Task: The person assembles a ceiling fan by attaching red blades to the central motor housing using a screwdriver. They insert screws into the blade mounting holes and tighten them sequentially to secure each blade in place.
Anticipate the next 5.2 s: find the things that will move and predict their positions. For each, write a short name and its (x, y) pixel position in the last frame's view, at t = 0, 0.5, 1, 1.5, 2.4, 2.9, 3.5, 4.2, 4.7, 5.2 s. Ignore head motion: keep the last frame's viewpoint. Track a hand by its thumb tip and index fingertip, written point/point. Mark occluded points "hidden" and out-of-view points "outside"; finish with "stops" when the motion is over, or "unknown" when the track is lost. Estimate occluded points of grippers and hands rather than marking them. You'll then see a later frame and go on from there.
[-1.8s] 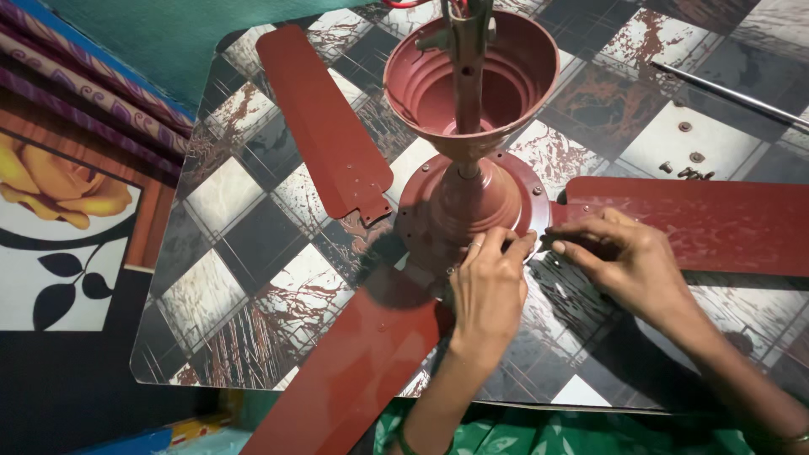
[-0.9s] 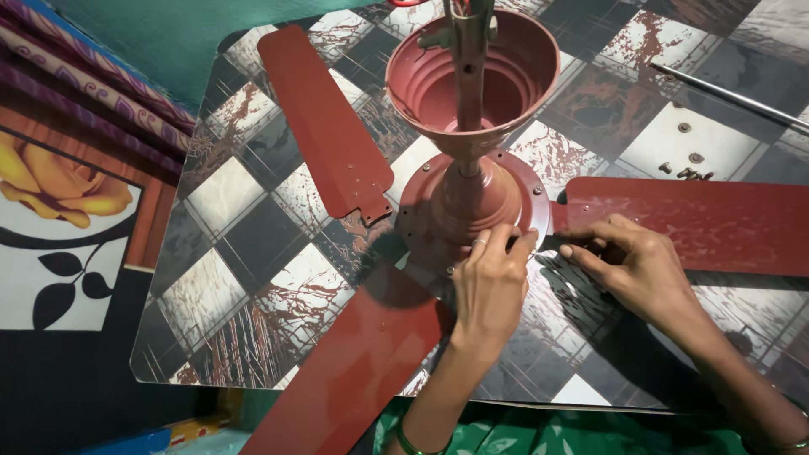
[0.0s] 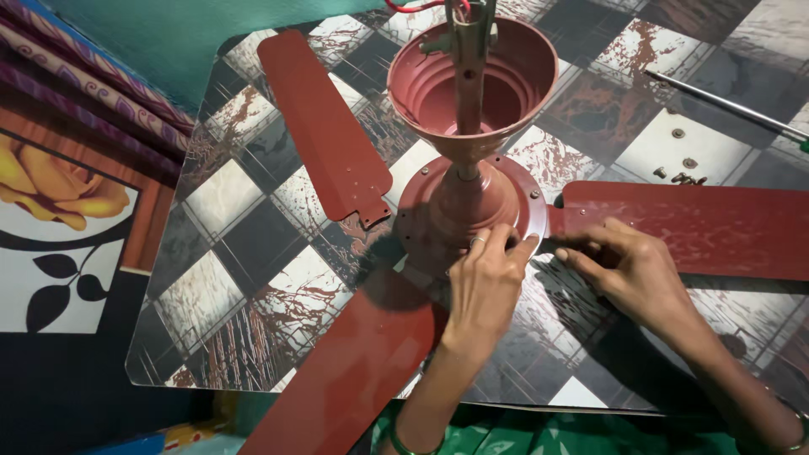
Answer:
small dark metal screw: (547, 246) (534, 240) (535, 244) (526, 255) (522, 250) (530, 253) (528, 259) stops
left hand: (517, 258)/(535, 235) (518, 257)/(532, 237) (513, 285)/(505, 250) (524, 302)/(470, 255) (547, 342)/(505, 290) stops
right hand: (567, 259)/(566, 238) (545, 250)/(544, 231) (549, 249)/(547, 232) (545, 247)/(545, 230) (537, 251)/(539, 230) (545, 250)/(552, 224) (549, 258)/(552, 243) (546, 254)/(549, 231) (536, 252)/(542, 231) (543, 253)/(531, 237)

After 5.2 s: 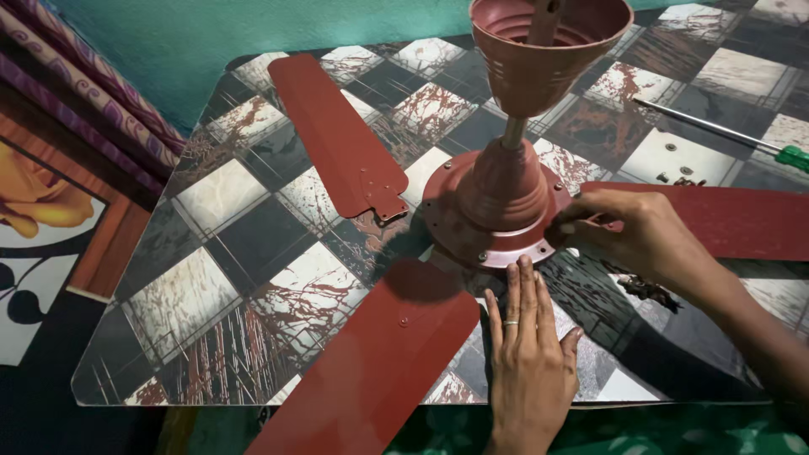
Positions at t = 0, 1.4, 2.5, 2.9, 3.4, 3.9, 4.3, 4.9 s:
green-handled screwdriver: (738, 136) (738, 136) (738, 136) (738, 136) (757, 112) (759, 108) (764, 100) (763, 101)
left hand: (581, 331)/(533, 275) (581, 329)/(533, 273) (582, 331)/(533, 275) (575, 334)/(528, 278) (579, 333)/(531, 279) (567, 315)/(543, 265) (540, 227)/(543, 200) (541, 224)/(548, 201)
right hand: (570, 236)/(556, 220) (583, 239)/(562, 231) (594, 235)/(561, 198) (783, 160)/(797, 141) (785, 153)/outside outside (737, 64)/(730, 37) (736, 59)/(715, 37)

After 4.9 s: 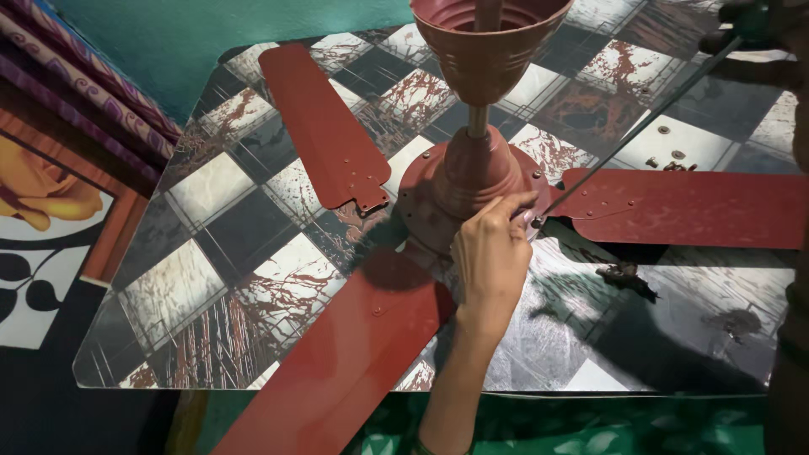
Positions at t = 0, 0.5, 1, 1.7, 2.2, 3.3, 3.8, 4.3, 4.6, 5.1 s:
green-handled screwdriver: (670, 100) (666, 101) (638, 114) (631, 106) (627, 102) (623, 96) (596, 132) (605, 134) stops
left hand: (523, 217)/(530, 193) (532, 212)/(534, 195) (546, 203)/(546, 192) (513, 241)/(518, 221) (533, 303)/(515, 263) (528, 298)/(510, 260) (534, 299)/(512, 258) stops
right hand: (715, 42)/(700, 17) (726, 30)/(701, 8) (686, 63)/(709, 18) (576, 168)/(583, 154) (578, 179)/(573, 147) (680, 130)/(662, 122) (635, 147)/(628, 137) (547, 232)/(538, 210) (555, 226)/(551, 217) (551, 220)/(551, 224)

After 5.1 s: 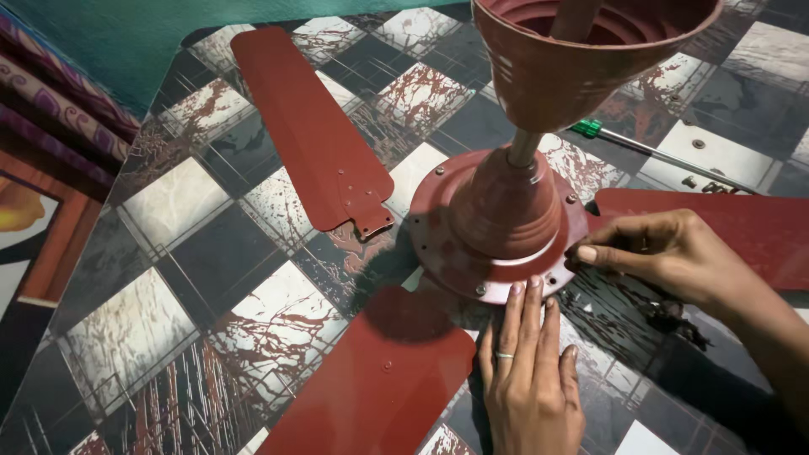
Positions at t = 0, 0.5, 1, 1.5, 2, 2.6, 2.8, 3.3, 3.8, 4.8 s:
small dark metal screw: (571, 260) (572, 261) (569, 270) (573, 270) (572, 270) (572, 269) (572, 272) (571, 274) (559, 274) (564, 268)
right hand: (587, 257)/(584, 258) (596, 268)/(584, 249) (598, 273)/(578, 251) (590, 272)/(577, 251) (585, 279)/(568, 257) (592, 278)/(574, 253) (581, 277)/(587, 254) (590, 276)/(573, 260) (593, 282)/(573, 260) (576, 275)/(570, 247)

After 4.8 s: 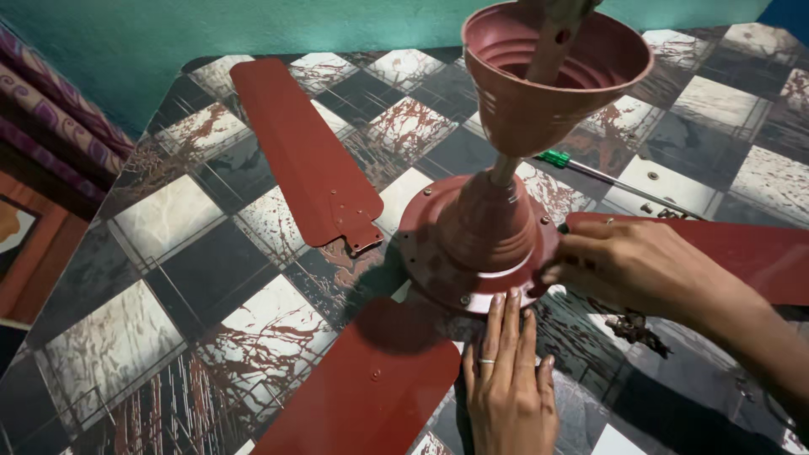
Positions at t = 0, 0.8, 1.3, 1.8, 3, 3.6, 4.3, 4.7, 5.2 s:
green-handled screwdriver: (603, 177) (603, 177) (603, 177) (603, 177) (715, 115) (697, 163) (703, 183) (696, 171) (680, 179)
left hand: (548, 360)/(525, 313) (550, 365)/(526, 317) (547, 363)/(523, 319) (547, 364)/(525, 317) (536, 331)/(524, 297) (545, 292)/(535, 259) (544, 286)/(540, 264) (536, 278)/(534, 271) (536, 283)/(542, 265)
right hand: (553, 282)/(547, 258) (562, 286)/(545, 260) (548, 271)/(540, 255) (552, 284)/(558, 269) (670, 153)/(663, 145) (633, 179)/(635, 179) (614, 202)/(621, 199) (598, 219)/(592, 187) (582, 217)/(580, 199)

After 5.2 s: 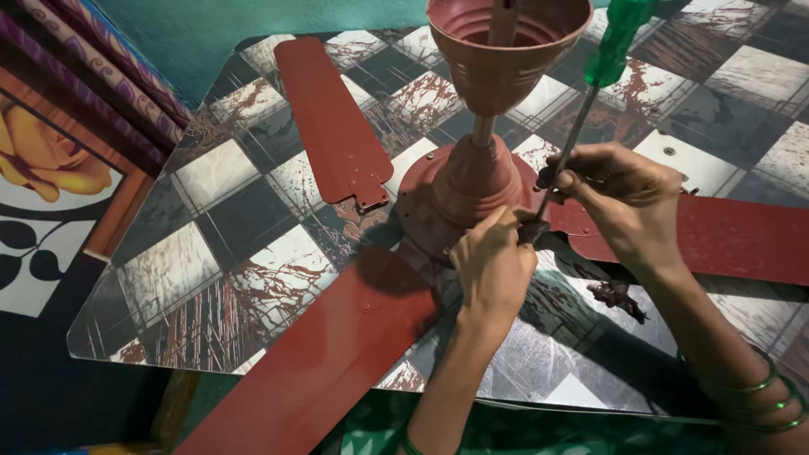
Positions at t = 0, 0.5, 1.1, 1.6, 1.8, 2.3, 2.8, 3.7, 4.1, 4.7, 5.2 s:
green-handled screwdriver: (584, 114) (730, 46) (573, 136) (576, 147) (576, 147) (576, 147) (576, 147) (576, 147) (576, 147) (576, 147) (590, 152)
small dark metal screw: hidden hidden hidden hidden (644, 176) (511, 251) stops
left hand: (523, 238)/(529, 221) (513, 275)/(503, 245) (517, 319)/(487, 272) (515, 319)/(487, 268) (517, 324)/(491, 269) (518, 321)/(491, 268) (517, 322)/(493, 266) (518, 323)/(491, 267) stops
right hand: (563, 174)/(562, 156) (700, 110)/(704, 98) (624, 150)/(617, 148) (663, 190)/(656, 179) (645, 180)/(648, 169) (528, 260)/(523, 241) (531, 263)/(520, 247) (529, 260)/(524, 238) (530, 259)/(520, 242) (535, 259)/(518, 234) (613, 168)/(597, 153)

